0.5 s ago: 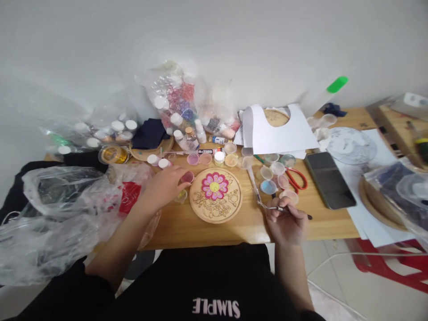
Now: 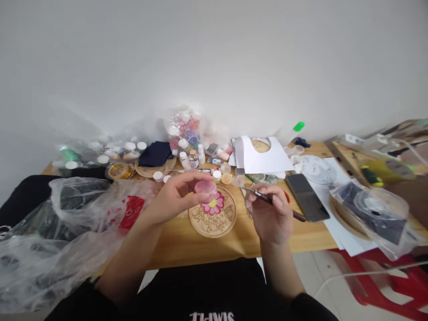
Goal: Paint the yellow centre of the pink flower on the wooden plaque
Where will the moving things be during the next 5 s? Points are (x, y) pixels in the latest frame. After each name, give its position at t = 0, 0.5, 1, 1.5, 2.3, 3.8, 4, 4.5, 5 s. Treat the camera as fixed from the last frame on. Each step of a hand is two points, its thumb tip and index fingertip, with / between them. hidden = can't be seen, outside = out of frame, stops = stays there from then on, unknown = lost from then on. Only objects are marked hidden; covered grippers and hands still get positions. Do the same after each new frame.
small clear cup of pink paint: (205, 190) (181, 178) (135, 152) (106, 141) (116, 152) (180, 190) (184, 189) (183, 190) hidden
small clear cup of yellow paint: (181, 210) (181, 210) (181, 210) (181, 210) (181, 210) (181, 210) (181, 210) (180, 206) (227, 177)
palette knife with dark wooden handle: (271, 201) (221, 187) (173, 160) (134, 126) (144, 137) (265, 161) (287, 158) (274, 172) (263, 175)
left hand: (211, 196)/(212, 183) (190, 191)/(190, 164) (153, 155)/(146, 140) (133, 162)/(73, 113) (135, 167)/(97, 124) (186, 189)/(185, 186) (186, 192)/(187, 187) (191, 209)/(189, 198) (230, 176)/(236, 143)
right hand: (270, 199)/(262, 196) (206, 185)/(193, 167) (159, 175)/(134, 147) (131, 157)/(102, 112) (149, 163)/(100, 126) (241, 169)/(244, 146) (259, 165)/(268, 139) (251, 174)/(250, 155) (239, 185)/(239, 156)

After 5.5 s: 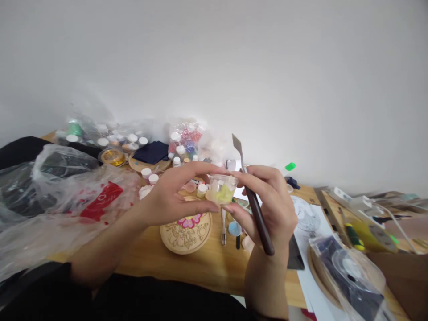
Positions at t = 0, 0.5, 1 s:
left hand: (220, 210)/(229, 172) (217, 199)/(227, 177) (223, 204)/(232, 179)

